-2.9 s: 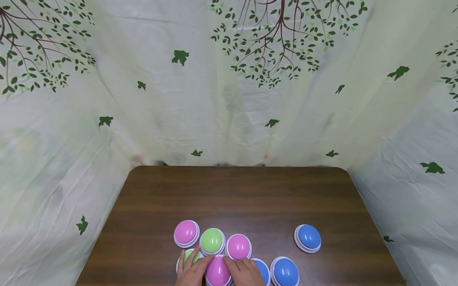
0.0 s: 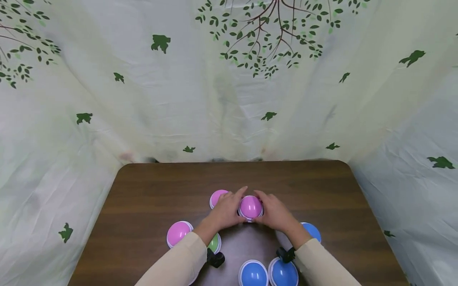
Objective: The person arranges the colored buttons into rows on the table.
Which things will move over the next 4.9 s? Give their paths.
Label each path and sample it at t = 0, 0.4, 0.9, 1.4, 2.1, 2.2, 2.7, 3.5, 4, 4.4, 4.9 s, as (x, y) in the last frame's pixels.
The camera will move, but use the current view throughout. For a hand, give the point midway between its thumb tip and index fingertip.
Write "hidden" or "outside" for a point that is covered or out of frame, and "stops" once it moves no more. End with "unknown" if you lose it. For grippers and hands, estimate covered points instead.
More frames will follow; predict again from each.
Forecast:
pink dome button: (250, 207) (253, 198) stops
blue dome button: (253, 275) (253, 275) (253, 275) (253, 275) (254, 276) (254, 274) (277, 217) (283, 198) stops
blue dome button: (283, 273) (283, 273) (283, 273) (283, 273) (283, 273) (283, 273) (283, 273) (283, 273) (283, 273) (283, 273) (269, 266)
left hand: (241, 203) (244, 193) (243, 196) (240, 236) (245, 276) (246, 274) (266, 217) (269, 200) (277, 222) (275, 269) (259, 265)
right hand: (246, 207) (248, 196) (248, 198) (253, 242) (250, 278) (251, 275) (273, 218) (279, 198) (293, 211) unknown

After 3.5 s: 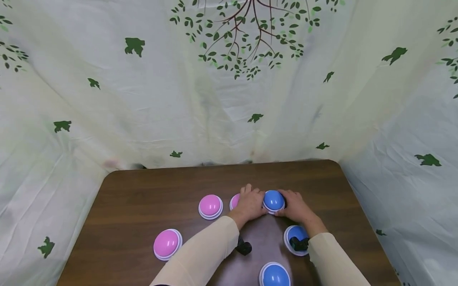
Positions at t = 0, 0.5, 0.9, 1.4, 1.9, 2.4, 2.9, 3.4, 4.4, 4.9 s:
blue dome button: (275, 276) (275, 276) (275, 276) (259, 273) (244, 241) stops
green dome button: (193, 255) (193, 255) (193, 255) (193, 255) (193, 255) (193, 255) (190, 255) (194, 252) (202, 247) (202, 247)
left hand: (259, 204) (267, 226) (265, 276) (248, 272) (233, 243) (232, 244) (189, 251) (190, 252) (154, 245) (159, 239)
right hand: (270, 201) (284, 214) unknown

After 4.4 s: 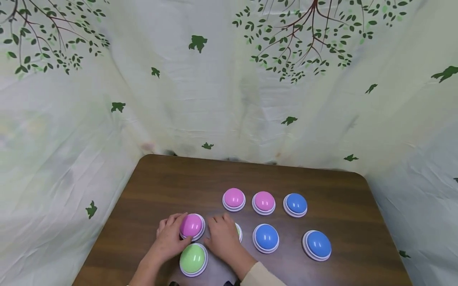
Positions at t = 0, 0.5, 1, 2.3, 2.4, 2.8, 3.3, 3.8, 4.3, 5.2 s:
pink dome button: (192, 226) (193, 222) (203, 199) stops
blue dome button: (317, 245) (317, 245) (317, 245) (317, 245) (317, 245) (317, 245) (317, 245) (319, 243) (320, 243) (308, 249)
green dome button: (193, 259) (193, 259) (193, 259) (191, 235) (191, 230) (194, 235) (196, 235) stops
left hand: (184, 225) (188, 221) (196, 199) (184, 237) (184, 234) (188, 237) (189, 236) (204, 239) (265, 236) (263, 234)
right hand: (199, 230) (194, 222) (204, 201) (192, 239) (193, 236) (198, 240) (233, 241) (315, 244) (315, 243) (305, 234)

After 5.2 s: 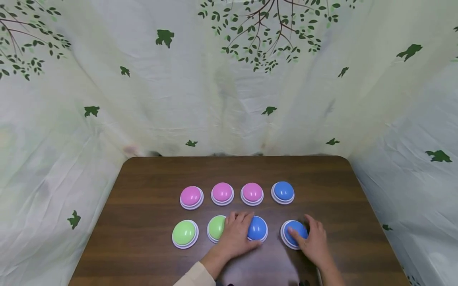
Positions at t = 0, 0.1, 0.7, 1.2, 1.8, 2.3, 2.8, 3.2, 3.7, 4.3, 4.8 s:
left hand: (250, 225) (244, 219) (215, 192) (219, 193) (221, 228) (215, 195) (217, 191) (215, 192) (184, 195) (181, 194) (180, 193)
right hand: (290, 221) (291, 210) (275, 191) (260, 201) (243, 231) (245, 194) (243, 193) (243, 194) (220, 213) (217, 195) (217, 194)

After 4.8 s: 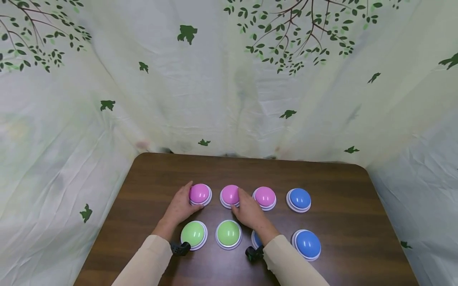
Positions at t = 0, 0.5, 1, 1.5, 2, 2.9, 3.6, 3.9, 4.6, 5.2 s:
left hand: (191, 193) (192, 194) (185, 199) (186, 231) (187, 230) stops
right hand: (229, 197) (228, 198) (215, 219) (220, 236) (223, 237) (224, 236) (259, 242) (263, 244) (302, 241) (304, 237)

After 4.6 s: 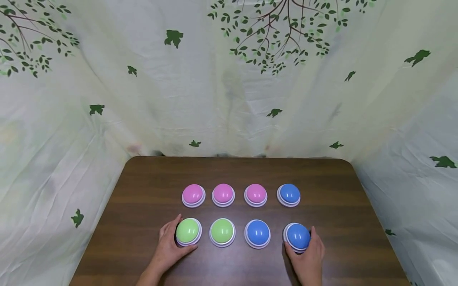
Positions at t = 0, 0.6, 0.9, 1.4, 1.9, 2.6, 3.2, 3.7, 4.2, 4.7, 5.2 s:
right hand: (291, 234) (293, 230) (298, 208) (280, 192) (281, 193) (253, 195) (247, 194) (246, 194) (247, 229) (251, 233) (251, 233)

